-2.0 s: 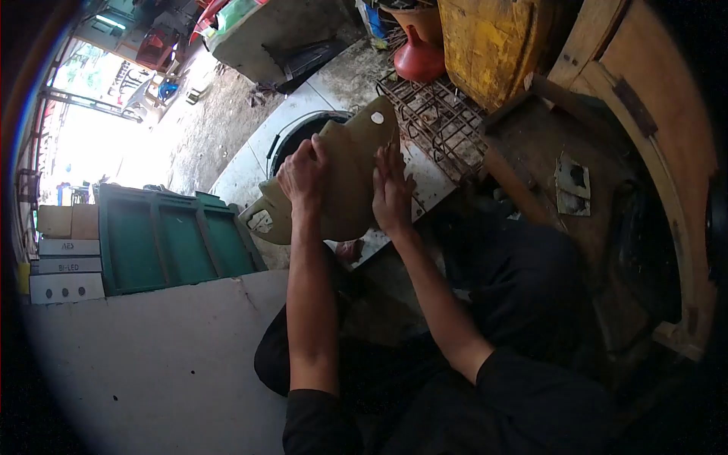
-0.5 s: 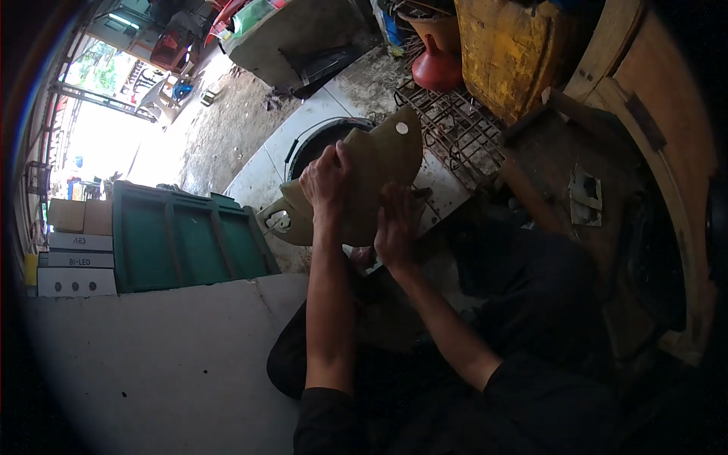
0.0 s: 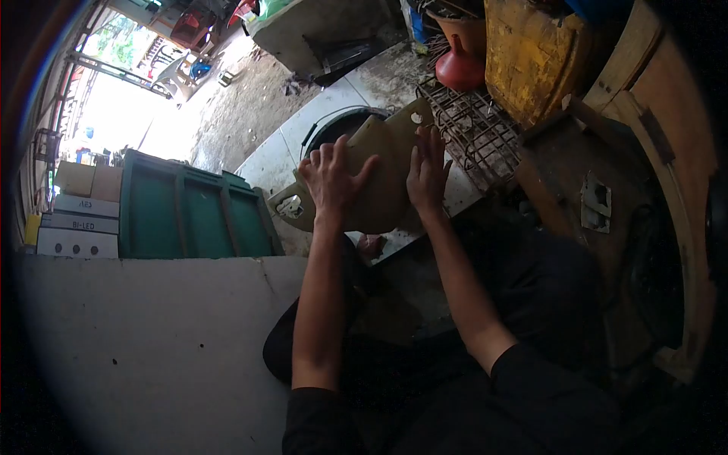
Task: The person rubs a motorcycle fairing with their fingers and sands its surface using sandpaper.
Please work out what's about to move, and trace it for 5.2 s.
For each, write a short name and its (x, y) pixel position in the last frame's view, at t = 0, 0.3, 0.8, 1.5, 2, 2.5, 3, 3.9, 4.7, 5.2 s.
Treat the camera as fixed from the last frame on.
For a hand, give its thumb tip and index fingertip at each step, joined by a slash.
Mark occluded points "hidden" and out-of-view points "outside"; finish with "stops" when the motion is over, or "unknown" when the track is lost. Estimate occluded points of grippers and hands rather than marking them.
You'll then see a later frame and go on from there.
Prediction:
left hand: (377, 166)/(350, 138) (338, 160)/(334, 145) (331, 160)/(332, 150) (333, 155)/(333, 153) (334, 155)/(333, 152) (340, 158)/(337, 160) (373, 155)/(357, 141) unknown
right hand: (414, 151)/(419, 129) (394, 203)/(397, 177) (397, 187)/(398, 163) (401, 166)/(408, 141) (411, 155)/(419, 132) (448, 144)/(453, 130) (421, 204)/(430, 188) (401, 205)/(409, 179) (413, 169)/(423, 145) (433, 172)/(441, 158)

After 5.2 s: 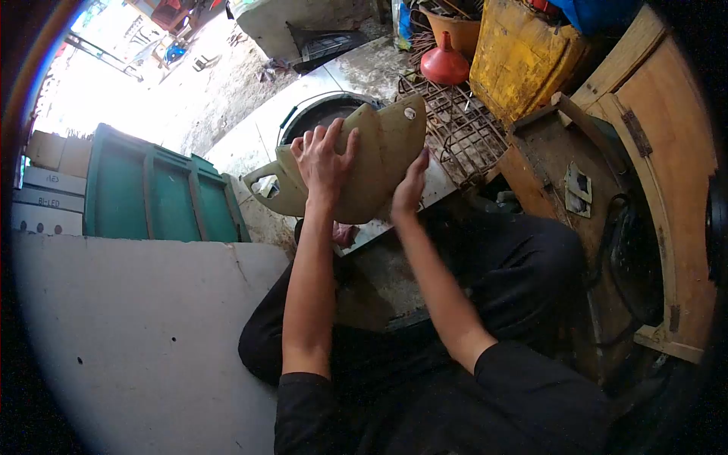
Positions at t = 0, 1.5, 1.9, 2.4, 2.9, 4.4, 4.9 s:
olive-beige motorcycle fairing: (356, 171) (360, 171) (359, 172) (361, 168) (361, 169) (354, 189) (360, 179)
small piece of sandpaper: hidden (413, 88) (416, 91) (391, 99) (415, 99) (363, 110) (371, 100)
right hand: (420, 157)/(426, 145) (401, 102)/(407, 88) (405, 103)/(407, 91) (383, 114)/(379, 101) (410, 112)/(406, 97) (347, 130)/(349, 116) (363, 124)/(359, 106)

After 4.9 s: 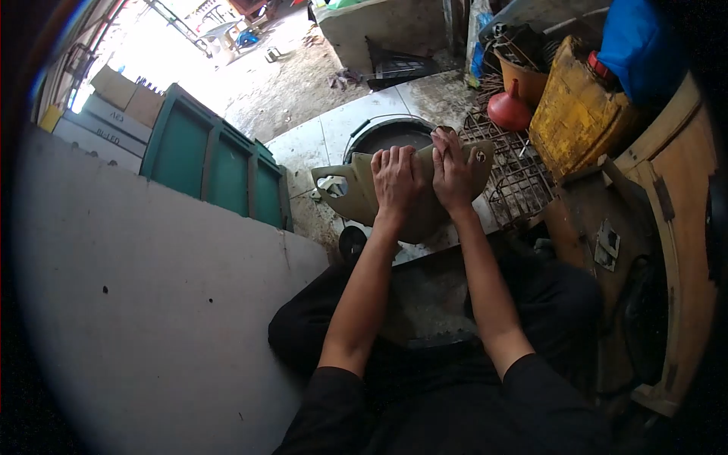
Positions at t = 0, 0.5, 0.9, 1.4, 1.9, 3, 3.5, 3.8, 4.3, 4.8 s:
olive-beige motorcycle fairing: (423, 200) (399, 194) (398, 193) (399, 192) (405, 192) (409, 184) (413, 182) stops
small piece of sandpaper: (446, 132) (428, 180) (419, 167) (430, 208) (449, 196) (467, 181) hidden hidden hidden hidden
left hand: (417, 157)/(412, 153) (380, 157)/(378, 156) (380, 157)/(377, 157) (380, 159)/(377, 160) (381, 159)/(377, 160) (383, 155)/(379, 155) stops
right hand: (435, 151)/(434, 135) (415, 198)/(414, 176) (412, 177)/(410, 158) (417, 220)/(419, 197) (438, 211)/(443, 188) (453, 196)/(460, 176) (464, 172)/(473, 157) (471, 172)/(477, 156) (476, 164)/(478, 150) (476, 165)/(479, 150)

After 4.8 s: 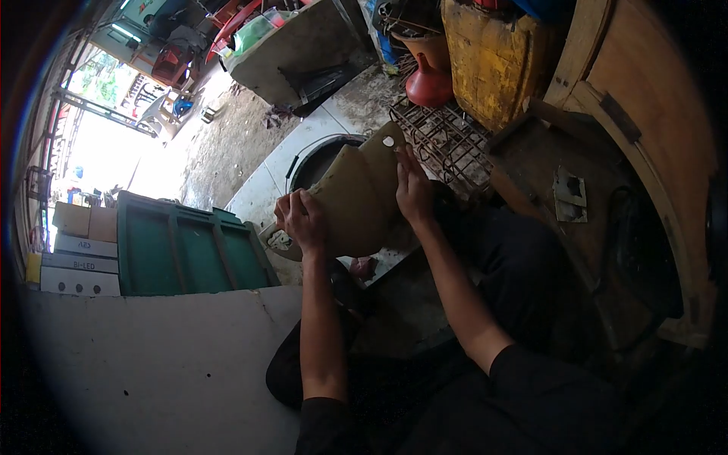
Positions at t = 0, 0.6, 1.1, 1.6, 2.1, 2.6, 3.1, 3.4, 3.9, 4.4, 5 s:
olive-beige motorcycle fairing: (347, 205) (346, 207) (346, 209) (340, 220) (342, 220) (341, 220) (338, 220) (341, 219) (351, 215) stops
small piece of sandpaper: hidden (391, 130) (418, 149) (421, 157) (396, 154) (379, 149) (396, 153) (401, 157) (407, 170) (405, 164) (403, 156)
left hand: (306, 194)/(306, 194) (302, 198)/(302, 198) (297, 205)/(297, 207) (287, 204)/(291, 212) (288, 204)/(291, 211) (290, 202)/(292, 207) (289, 204)/(293, 209) (289, 201)/(294, 208) (331, 178)/(325, 188) (330, 178)/(323, 192) (330, 180)/(322, 193)
right hand: (400, 164)/(398, 147) (390, 148)/(386, 134) (429, 141)/(420, 138) (417, 157)/(421, 146) (390, 163)/(389, 149) (377, 163)/(373, 153) (388, 162)/(384, 146) (389, 163)/(390, 144) (393, 175)/(398, 156) (390, 186)/(393, 170) (390, 162)/(395, 143)

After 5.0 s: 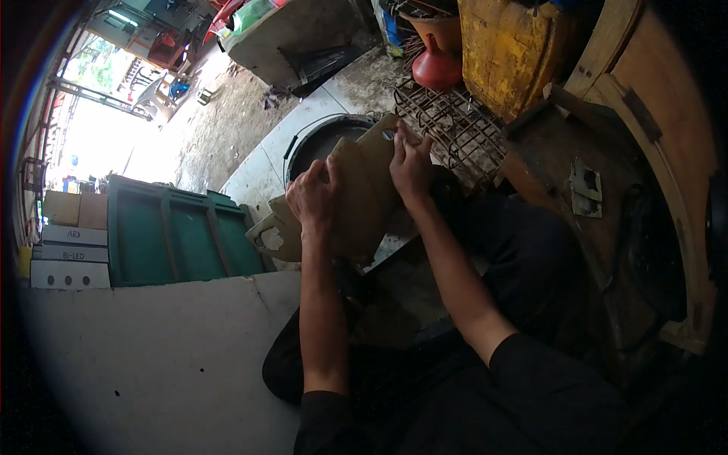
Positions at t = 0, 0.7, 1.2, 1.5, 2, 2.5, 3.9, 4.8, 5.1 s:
small piece of sandpaper: (411, 138) (412, 148) (411, 134) (414, 163) (410, 139) (412, 131) hidden hidden hidden
right hand: (397, 144)/(402, 124) (397, 145)/(400, 127) (399, 140)/(402, 125) (400, 158)/(400, 143) (396, 142)/(397, 129) (400, 131)/(401, 121) (425, 146)/(426, 133) (419, 146)/(422, 127) (403, 195)/(404, 175)

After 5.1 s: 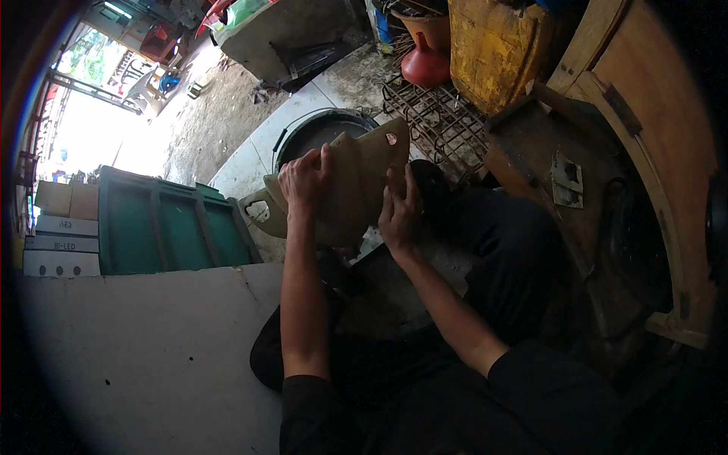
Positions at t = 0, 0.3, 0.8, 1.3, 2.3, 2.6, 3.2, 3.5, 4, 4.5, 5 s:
right hand: (389, 186)/(390, 166) (389, 159)/(393, 139) (382, 179)/(387, 157) (386, 166)/(393, 149) (389, 133)/(395, 118) (386, 124)/(394, 113) (363, 140)/(363, 124) (361, 178)/(360, 160) (371, 180)/(371, 160) (376, 171)/(376, 151) (371, 173)/(371, 154)

